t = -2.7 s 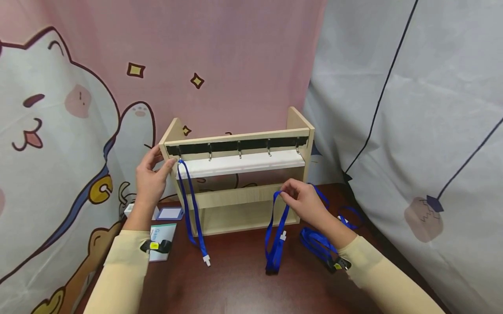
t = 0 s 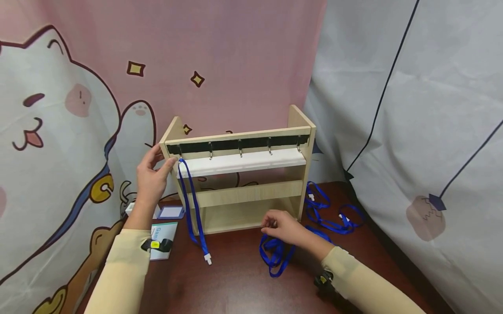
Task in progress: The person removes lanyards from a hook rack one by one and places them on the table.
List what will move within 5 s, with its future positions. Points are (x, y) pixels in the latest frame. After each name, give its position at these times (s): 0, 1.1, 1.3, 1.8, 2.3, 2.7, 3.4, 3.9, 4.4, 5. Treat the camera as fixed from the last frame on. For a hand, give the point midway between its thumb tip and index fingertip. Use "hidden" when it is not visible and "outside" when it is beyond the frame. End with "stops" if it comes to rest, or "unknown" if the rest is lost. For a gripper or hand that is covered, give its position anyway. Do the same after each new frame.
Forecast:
blue lanyard with white clip: (193, 210) (193, 210) (193, 210) (193, 213) (194, 214) (195, 209) (227, 194) (221, 191) (207, 213) (214, 240)
right hand: (267, 230) (190, 173) (186, 168) (186, 163) (185, 166) (190, 159) (219, 139) (215, 145) (197, 173) (213, 196)

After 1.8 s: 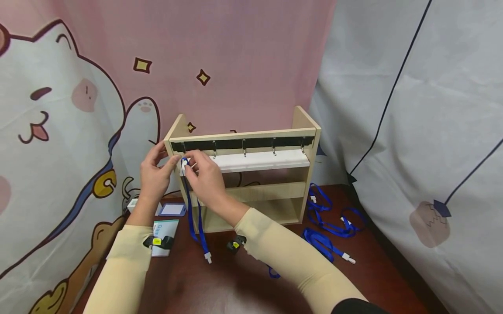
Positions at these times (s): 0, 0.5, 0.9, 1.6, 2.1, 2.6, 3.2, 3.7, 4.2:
blue lanyard with white clip: (196, 211) (196, 212) (198, 207) (230, 194) (225, 191) (210, 212) (215, 239) (217, 251) (216, 261)
right hand: (190, 161) (189, 164) (195, 157) (224, 138) (220, 144) (201, 172) (216, 195) (221, 213) (220, 240)

